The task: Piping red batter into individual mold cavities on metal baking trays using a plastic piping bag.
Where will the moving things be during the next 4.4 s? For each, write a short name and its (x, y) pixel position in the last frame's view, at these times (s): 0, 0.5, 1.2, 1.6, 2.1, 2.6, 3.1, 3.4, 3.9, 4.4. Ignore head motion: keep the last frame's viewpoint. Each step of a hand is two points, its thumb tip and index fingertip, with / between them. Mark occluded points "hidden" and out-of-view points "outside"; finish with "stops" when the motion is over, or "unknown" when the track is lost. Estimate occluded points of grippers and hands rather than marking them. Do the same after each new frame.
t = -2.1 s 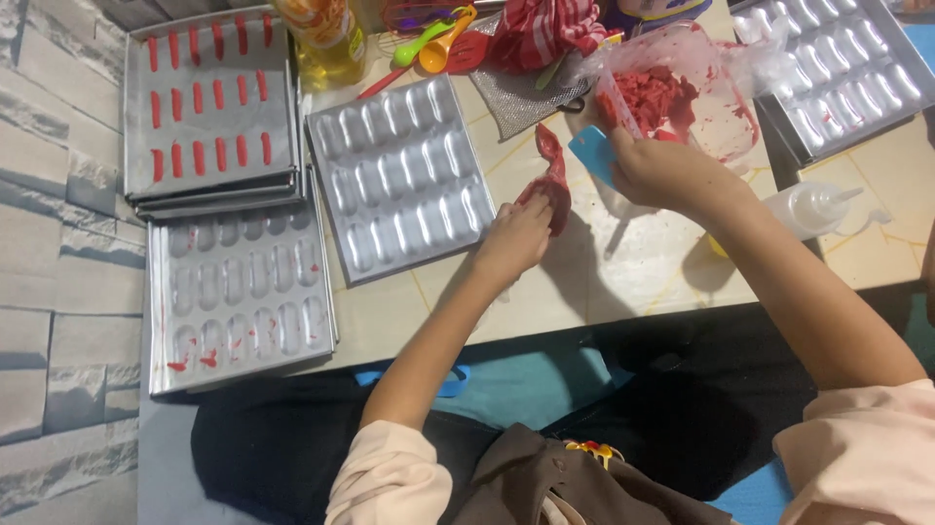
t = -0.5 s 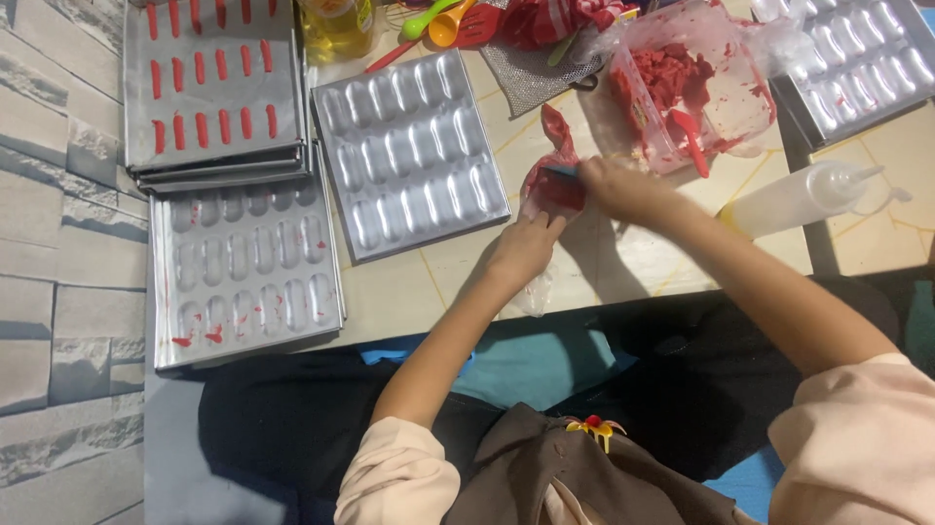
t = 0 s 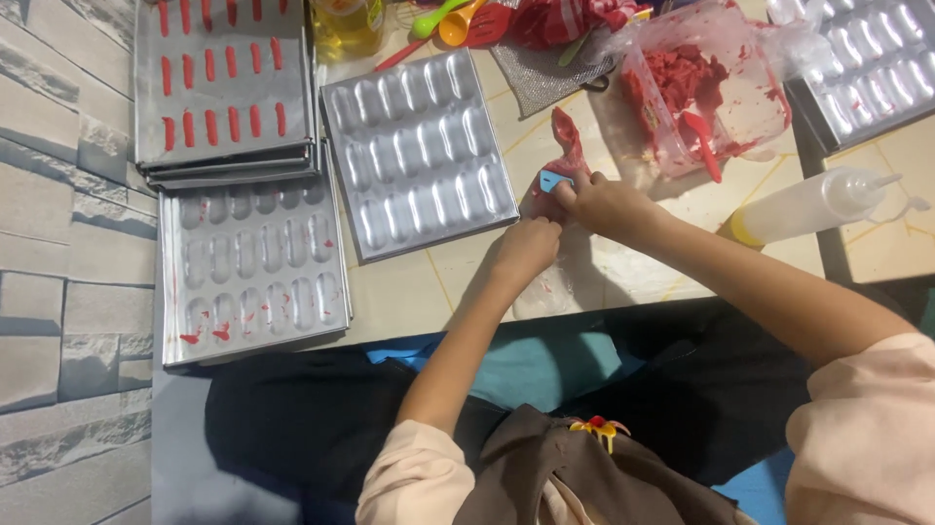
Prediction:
plastic piping bag of red batter: (552, 207) (550, 206) (557, 195) (555, 189) (552, 190) (553, 188) (552, 187) (554, 193) (558, 196) (561, 198)
blue plastic scraper: (557, 182) (549, 181) (552, 155) (575, 168) (567, 165) (571, 161) (570, 146) (552, 162) (555, 157) (550, 149)
left hand: (551, 240)/(547, 243) (558, 240)/(556, 249) (550, 256)/(554, 246) (544, 258)/(546, 228) (552, 238)/(562, 241) (552, 244)/(562, 246) (536, 274)/(529, 241) (523, 255)/(520, 245) (532, 261)/(535, 255) (539, 272)/(534, 267)
right hand: (584, 193)/(570, 184) (573, 193)/(553, 176) (586, 160)/(572, 145) (620, 165)/(613, 167) (588, 175)/(574, 169) (589, 170)/(575, 159) (605, 151)/(607, 135) (576, 187)/(562, 156) (580, 163)/(562, 149) (567, 156)/(560, 139)

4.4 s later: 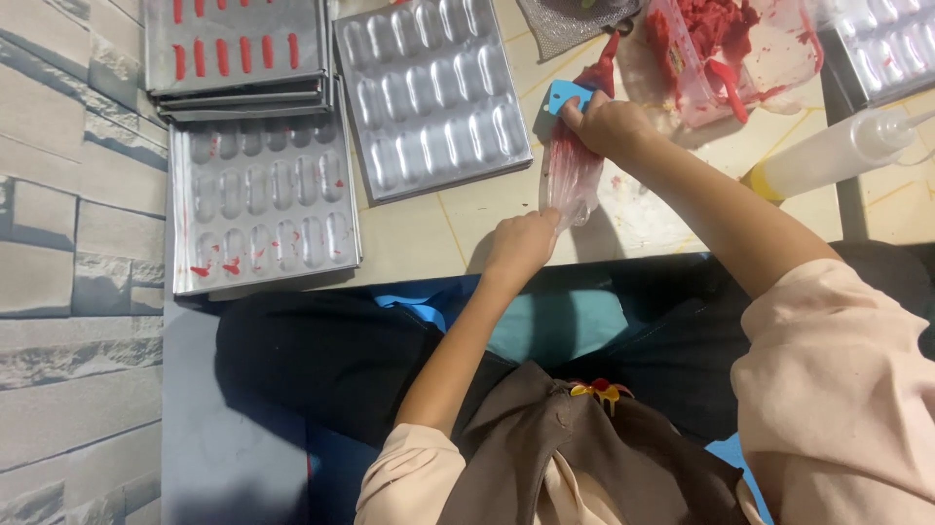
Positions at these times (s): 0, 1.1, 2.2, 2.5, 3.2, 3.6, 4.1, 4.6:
plastic piping bag of red batter: (577, 152) (571, 154) (574, 155) (578, 148) (602, 124) (573, 137) (539, 153) (537, 153)
blue plastic scraper: (570, 98) (575, 105) (652, 143) stops
shiny metal mold tray: (432, 92) (432, 92) (432, 92) (444, 100) (456, 102) (482, 102) (502, 99) (513, 103)
left hand: (550, 228)/(545, 223) (544, 231)/(543, 230) (410, 220)/(401, 191) (428, 220)/(426, 203) (466, 227)/(464, 208) (519, 228)/(522, 209) (517, 199)/(524, 192) (406, 128)/(400, 114)
right hand: (585, 113)/(579, 94) (590, 116)/(572, 99) (589, 93)/(627, 76) (580, 105)/(605, 80) (587, 71)/(595, 61) (550, 110)/(564, 83) (492, 117)/(491, 100) (474, 124)/(497, 102)

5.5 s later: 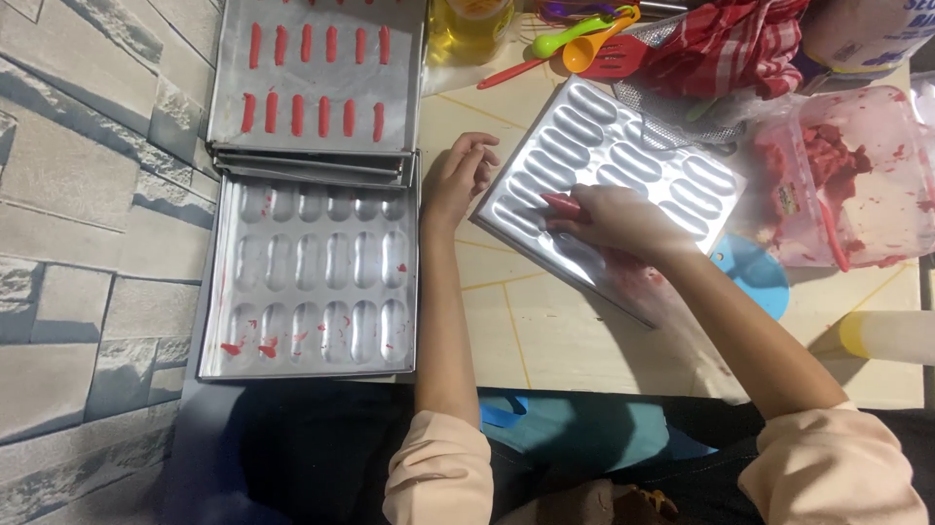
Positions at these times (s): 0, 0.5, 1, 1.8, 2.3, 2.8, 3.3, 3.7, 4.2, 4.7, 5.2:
plastic piping bag of red batter: (631, 267) (616, 266) (610, 275) (613, 272) (613, 281) stops
left hand: (476, 148)/(494, 144) (489, 159)/(506, 163) (488, 159)/(505, 162) (491, 161)/(507, 164) (491, 162)/(508, 165) (489, 159)/(505, 163) (489, 159)/(506, 162) (495, 156)/(509, 156) (504, 154)/(508, 151) stops
right hand: (554, 230)/(579, 210) (556, 244)/(567, 212) (532, 243)/(561, 217) (542, 246)/(556, 223) (544, 245)/(577, 221) (531, 242)/(567, 217) (524, 243)/(557, 227) (528, 242)/(557, 230) (529, 238)/(550, 230) (531, 237)/(547, 231) (536, 237)/(550, 232)

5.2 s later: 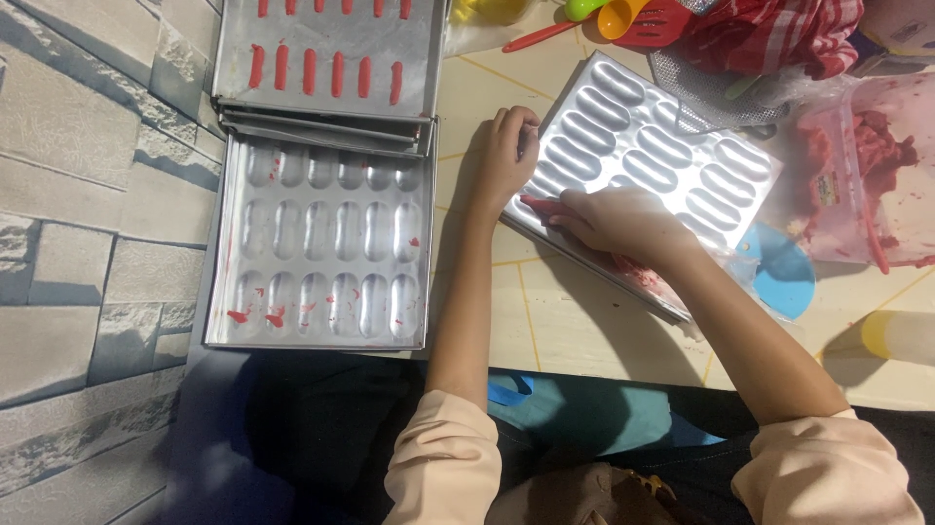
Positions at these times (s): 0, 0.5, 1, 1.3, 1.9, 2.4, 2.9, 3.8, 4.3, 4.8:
right hand: (561, 218)/(574, 213) (566, 219)/(580, 217) (570, 217)/(579, 215) (569, 221)/(578, 216) (569, 221)/(580, 220) (573, 225)/(585, 225) (578, 229)/(583, 225) (575, 235)/(586, 239) (582, 235)/(590, 235) (574, 234)/(592, 233)

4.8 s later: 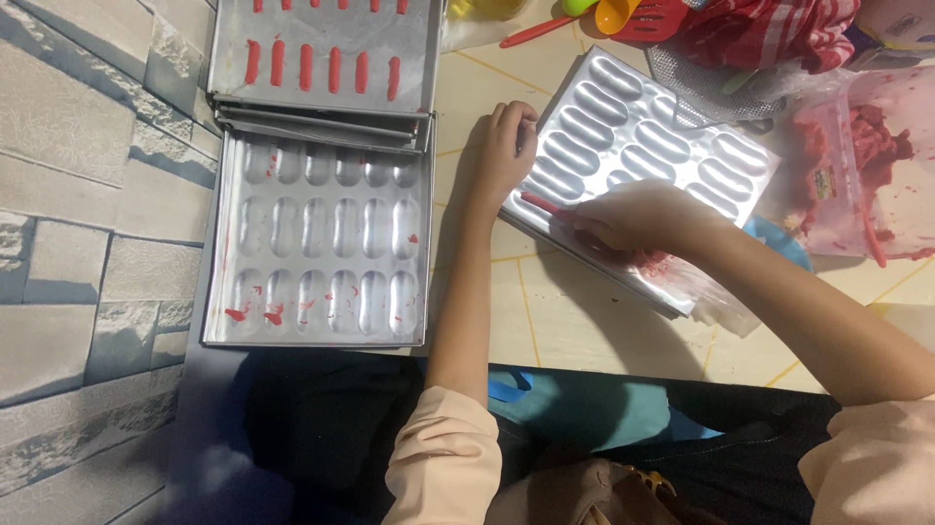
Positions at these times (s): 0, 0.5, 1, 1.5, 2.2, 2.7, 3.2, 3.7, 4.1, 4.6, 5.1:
plastic piping bag of red batter: (647, 258) (654, 245) (667, 233) (653, 234) (647, 243) (643, 247) (646, 252) (634, 246) stops
right hand: (574, 228)/(592, 226) (591, 214)/(582, 233) (612, 213)/(622, 209) (602, 173)/(616, 158) (611, 176)/(619, 152) (609, 169)/(620, 172) (603, 175)/(621, 170) (571, 188)/(604, 178) (567, 183)/(600, 175) (569, 185)/(593, 178) (569, 186)/(593, 183)

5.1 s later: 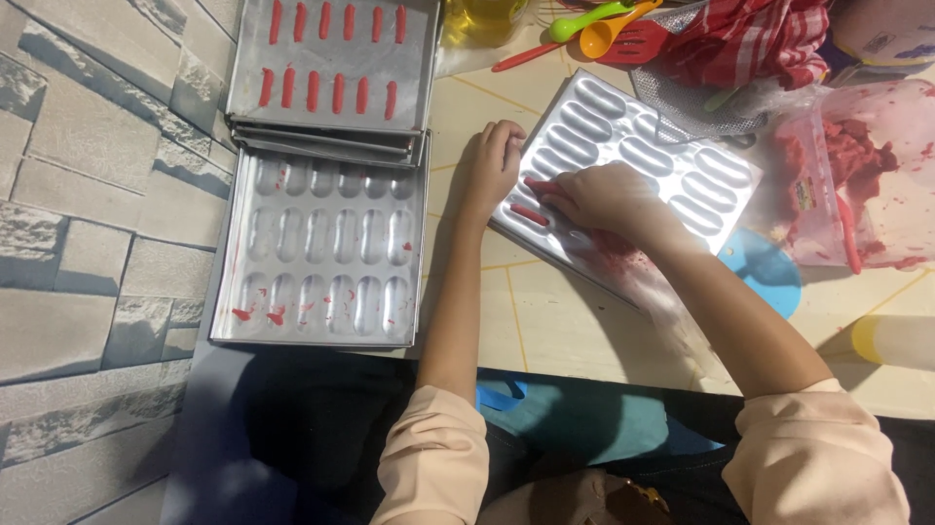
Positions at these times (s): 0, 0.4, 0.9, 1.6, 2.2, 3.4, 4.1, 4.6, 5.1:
plastic piping bag of red batter: (617, 251) (620, 251) (624, 250) (627, 251) (631, 250) (645, 250) (664, 228) (645, 228) (642, 231)
right hand: (550, 199)/(574, 195) (551, 201)/(577, 198) (554, 204)/(577, 203) (559, 204)/(582, 205) (561, 204)/(584, 209) (566, 209)/(583, 214) (593, 202)/(616, 209) (584, 176)/(610, 163) (591, 180)/(602, 171)

